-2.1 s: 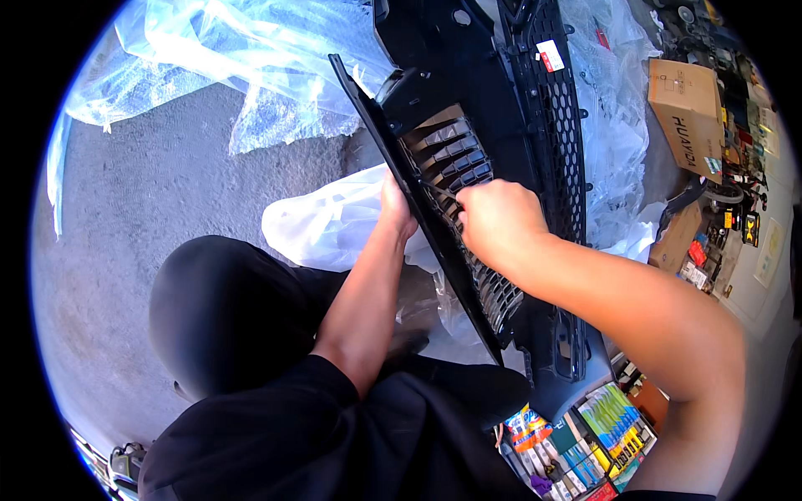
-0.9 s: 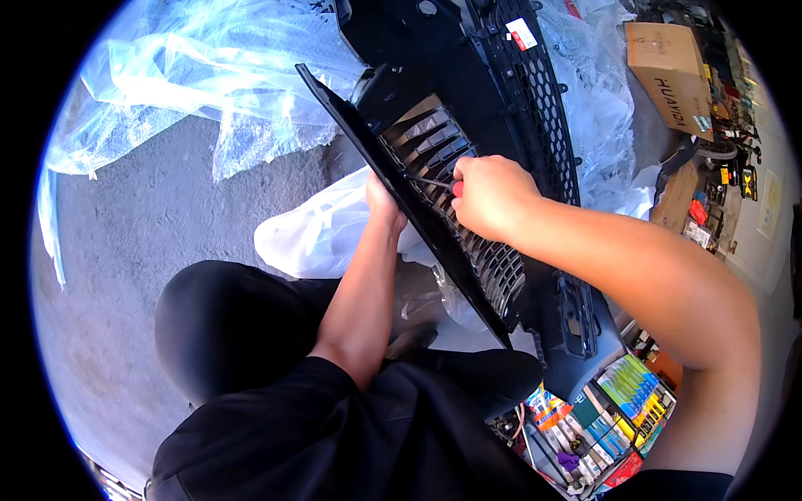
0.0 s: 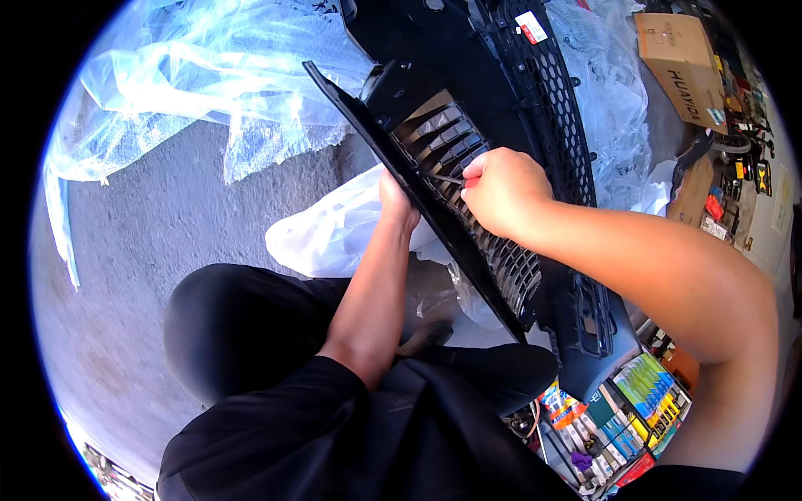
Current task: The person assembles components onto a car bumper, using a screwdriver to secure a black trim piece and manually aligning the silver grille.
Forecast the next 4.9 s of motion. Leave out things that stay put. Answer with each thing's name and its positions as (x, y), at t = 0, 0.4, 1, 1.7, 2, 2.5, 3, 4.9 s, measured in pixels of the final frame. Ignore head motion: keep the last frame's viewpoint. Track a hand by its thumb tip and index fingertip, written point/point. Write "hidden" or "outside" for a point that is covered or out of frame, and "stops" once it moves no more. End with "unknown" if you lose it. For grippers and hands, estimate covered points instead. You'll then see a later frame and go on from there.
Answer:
black car bumper with silver grille: (511, 140) (520, 143) (513, 139) (520, 144) (516, 143) (521, 144) (520, 146) (522, 190)
red-handled screwdriver: (467, 182) (465, 179) (455, 181) (469, 181) (458, 180) (461, 179) (458, 179) (513, 280)
left hand: (394, 153)/(413, 148) (391, 150)/(410, 144) (394, 152)/(412, 149) (398, 150)/(414, 150) (397, 152)/(413, 153) (397, 151)/(414, 148) (397, 154)/(415, 150) (418, 197)/(431, 187)
right hand: (472, 193)/(475, 181) (495, 204)/(488, 191) (470, 195)/(468, 190) (490, 213)/(488, 201) (482, 202)/(479, 197) (484, 206)/(480, 198) (483, 205)/(483, 203) (515, 301)/(516, 289)

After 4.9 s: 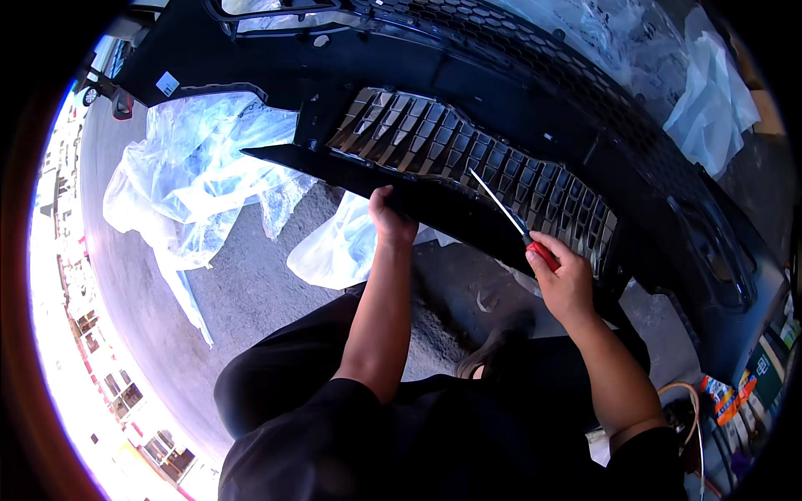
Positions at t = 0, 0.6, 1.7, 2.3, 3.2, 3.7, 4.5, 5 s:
black car bumper with silver grille: (504, 123) (509, 130) (501, 141) (499, 135) (503, 131) (477, 113) (519, 127) (502, 124)
red-handled screwdriver: (518, 225) (511, 243) (521, 233) (521, 234) (526, 230) (637, 345) (623, 292) (623, 301)
left hand: (389, 188)/(404, 175) (386, 196)/(400, 183) (388, 205)/(399, 198) (387, 204)/(398, 196) (379, 185)/(392, 176) (364, 167)/(378, 157) (342, 197)/(353, 204) (348, 211)/(358, 210)
right hand: (532, 252)/(534, 236) (525, 264)/(524, 247) (541, 252)/(537, 239) (542, 252)/(538, 237) (545, 251)/(548, 234) (629, 344)/(626, 345) (636, 277)/(632, 283) (640, 283)/(633, 292)

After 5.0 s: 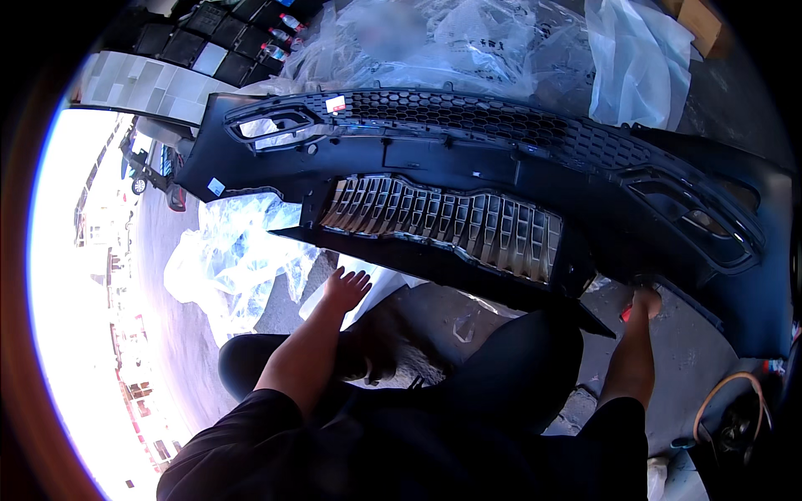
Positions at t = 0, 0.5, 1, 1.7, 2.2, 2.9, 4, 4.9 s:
red-handled screwdriver: (634, 308) (653, 324) (659, 350) (401, 222) (404, 224) (408, 222) (402, 222) (400, 201)
left hand: (342, 268)/(354, 270) (352, 259)/(364, 261) (365, 246)/(369, 255) (368, 243)/(378, 235) (375, 246)/(384, 240) stops
right hand: (646, 282)/(643, 296) (641, 311)/(643, 320) (650, 339)/(649, 335) (390, 234)/(393, 234) (391, 236)/(396, 232) (395, 237)/(399, 234) (394, 236)/(400, 234) (396, 220)/(408, 200)

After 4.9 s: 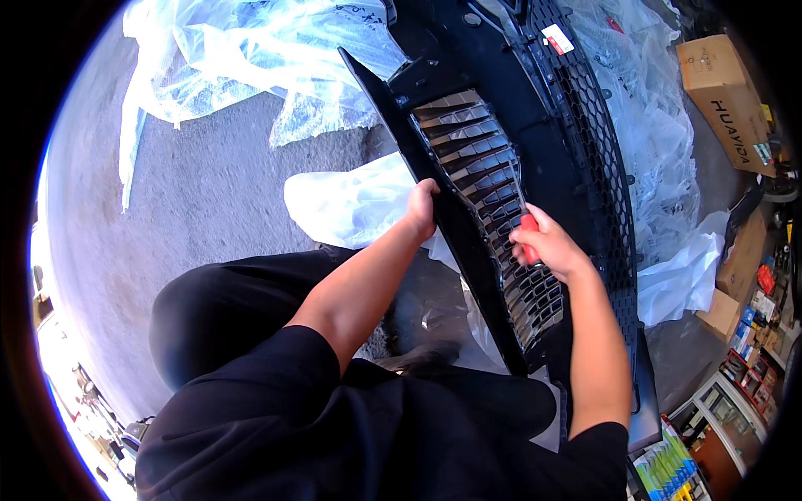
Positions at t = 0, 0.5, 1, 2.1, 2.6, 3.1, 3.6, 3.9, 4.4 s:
red-handled screwdriver: (525, 213) (509, 208) (495, 197) (493, 195) (493, 191) (491, 178) stops
right hand: (514, 234)/(521, 208) (522, 219)/(529, 200) (504, 201)/(512, 184) (500, 199)/(507, 184) (503, 197)/(507, 179) (498, 180)/(506, 160) stops

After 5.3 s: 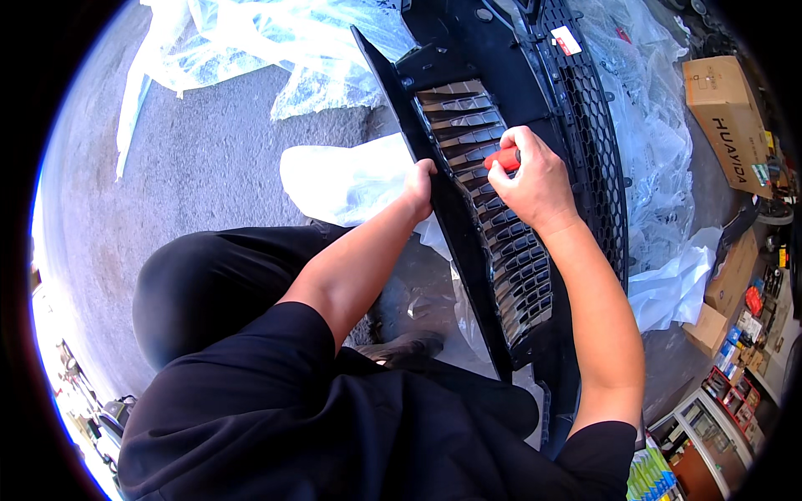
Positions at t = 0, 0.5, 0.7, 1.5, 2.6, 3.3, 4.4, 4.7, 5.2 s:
red-handled screwdriver: (494, 160) (494, 152) (480, 151) hidden (480, 193) (467, 201) (478, 193) (465, 189) (481, 186)
left hand: (436, 168)/(450, 171) (437, 166)/(449, 170) (434, 167)/(443, 172) (435, 162)/(445, 167) (438, 152)/(458, 156) (440, 157)/(459, 159) (442, 151)/(461, 152) (441, 153)/(459, 154) (442, 145)/(462, 147)
right hand: (499, 162)/(510, 146) (494, 140)/(507, 135) (473, 150)/(490, 147) (454, 166)/(471, 162) (477, 190)/(484, 202) (470, 194)/(471, 207) (481, 200)/(491, 192) (477, 207)/(479, 194) (486, 197)/(495, 192)

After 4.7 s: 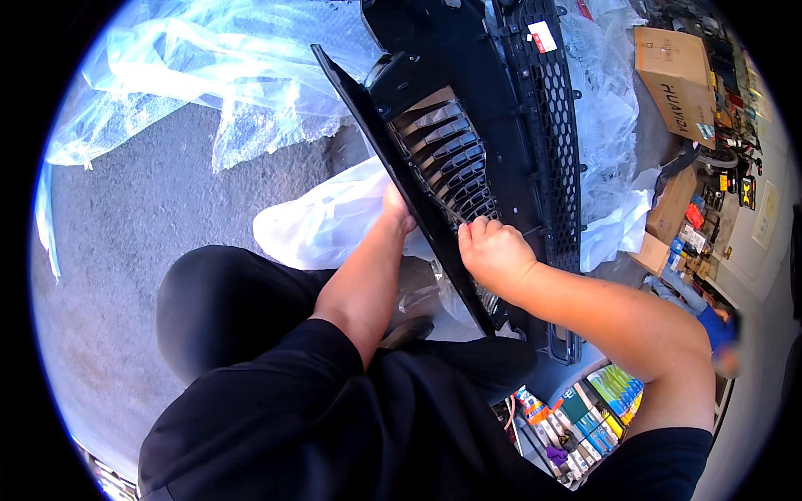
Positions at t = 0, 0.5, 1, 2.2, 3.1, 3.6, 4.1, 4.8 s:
red-handled screwdriver: (461, 229) (475, 223) (473, 225) (475, 219) (458, 224) stops
right hand: (476, 247)/(475, 232) (481, 235)/(487, 227) (473, 229)/(475, 220) (475, 229)/(475, 217) (472, 246)/(474, 238) (473, 230)/(472, 222) (468, 234)/(471, 234) (464, 227)/(468, 223)

